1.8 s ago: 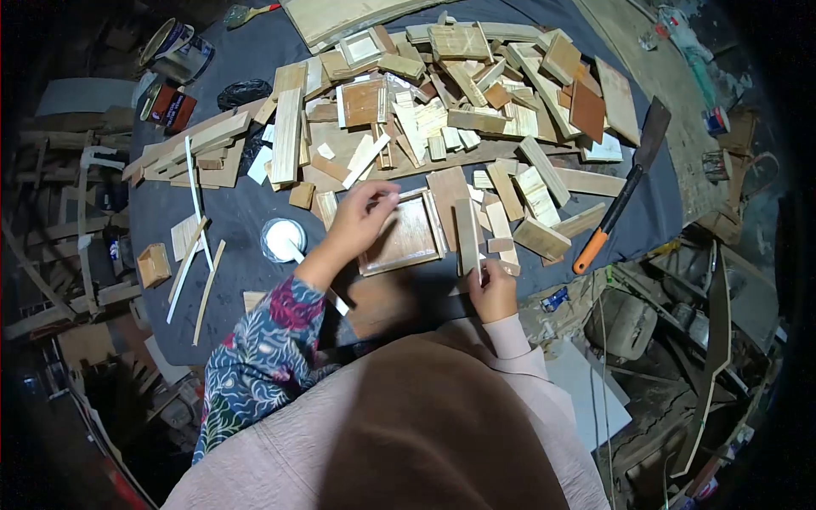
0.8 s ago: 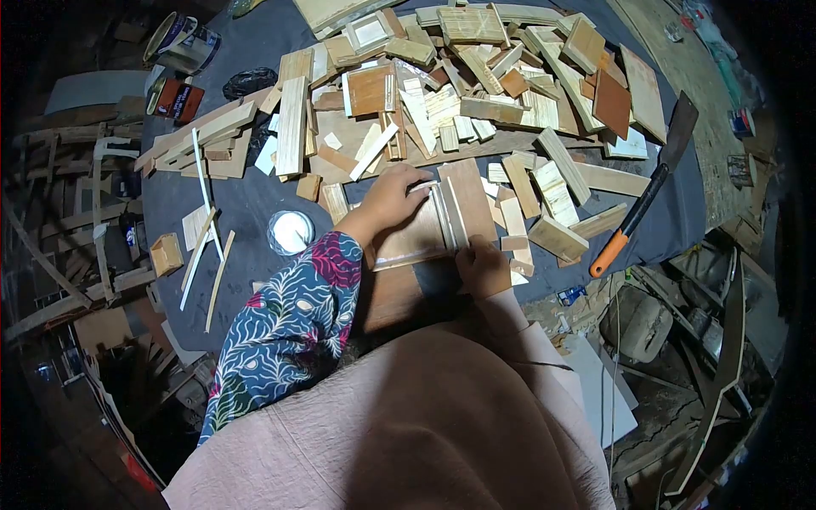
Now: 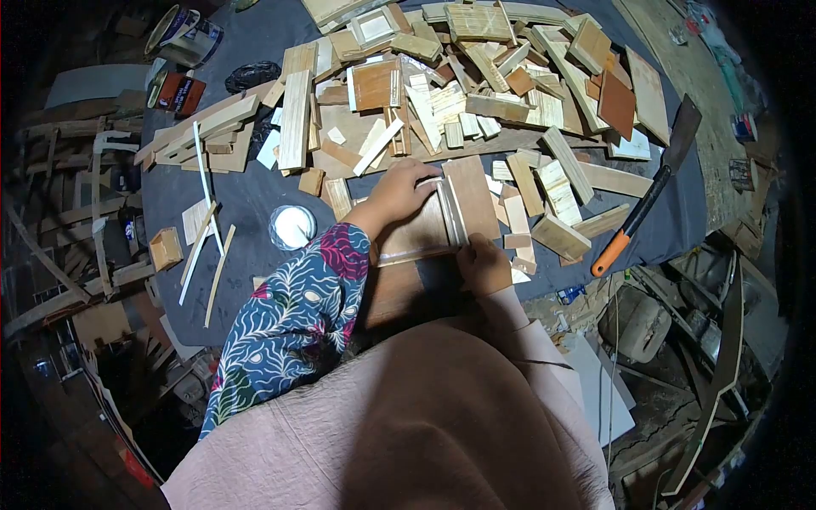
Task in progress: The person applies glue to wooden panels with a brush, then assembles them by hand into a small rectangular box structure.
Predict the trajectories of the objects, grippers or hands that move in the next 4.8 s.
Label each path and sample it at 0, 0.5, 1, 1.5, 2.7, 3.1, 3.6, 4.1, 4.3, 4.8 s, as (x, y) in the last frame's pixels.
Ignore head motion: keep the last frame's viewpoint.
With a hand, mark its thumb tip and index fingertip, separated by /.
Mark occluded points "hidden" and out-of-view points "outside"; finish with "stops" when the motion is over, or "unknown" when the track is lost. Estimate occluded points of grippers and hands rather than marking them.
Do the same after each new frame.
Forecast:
right hand: (466, 246)/(472, 247) (477, 250)/(483, 252) (469, 258)/(476, 262) (464, 257)/(471, 259) (458, 267)/(469, 255) (455, 264)/(468, 252) (454, 263)/(467, 256) (454, 259)/(464, 254) stops

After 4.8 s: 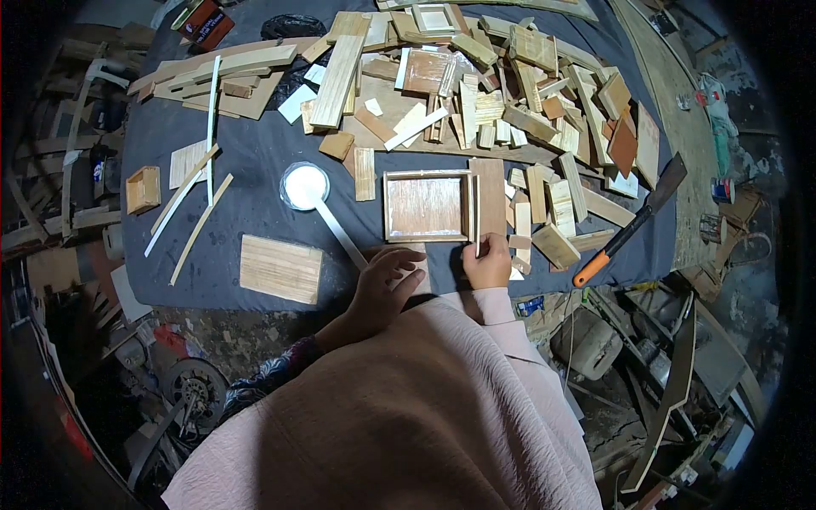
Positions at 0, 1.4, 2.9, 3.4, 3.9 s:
pale rectangular wooden panel: (477, 213) (500, 241) (457, 269) stops
right hand: (476, 244)/(483, 244) (506, 268)/(507, 273) (469, 217)/(480, 221) (501, 227)/(502, 229) (474, 219)/(479, 224)

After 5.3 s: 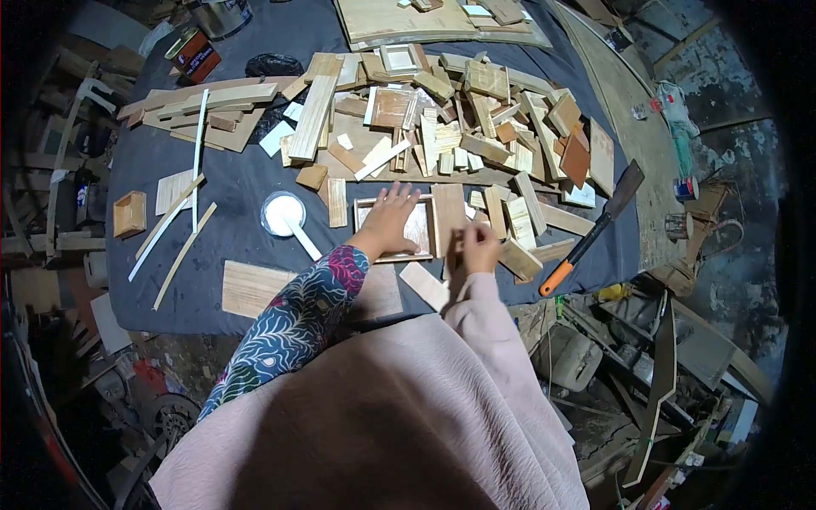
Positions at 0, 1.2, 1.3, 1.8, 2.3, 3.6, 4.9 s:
pale rectangular wooden panel: (425, 286) (432, 294) (431, 293) (474, 243) (476, 219) stops
right hand: (469, 226)/(469, 228) (442, 309)/(453, 292) (435, 310)/(450, 293) (468, 256)/(488, 246) (433, 229)/(442, 227) stops

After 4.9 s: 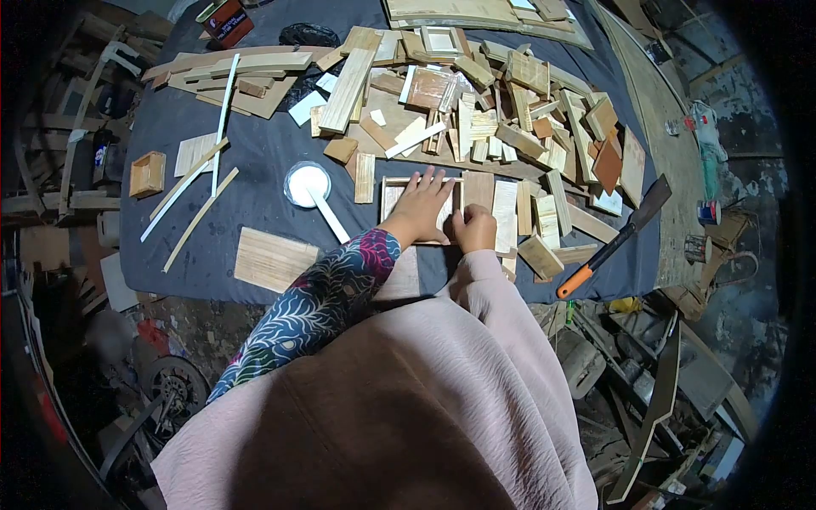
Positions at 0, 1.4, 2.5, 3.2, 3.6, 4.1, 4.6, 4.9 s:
tan wooden box side panel: (458, 208) hidden (469, 212) (470, 212) (478, 219) stops

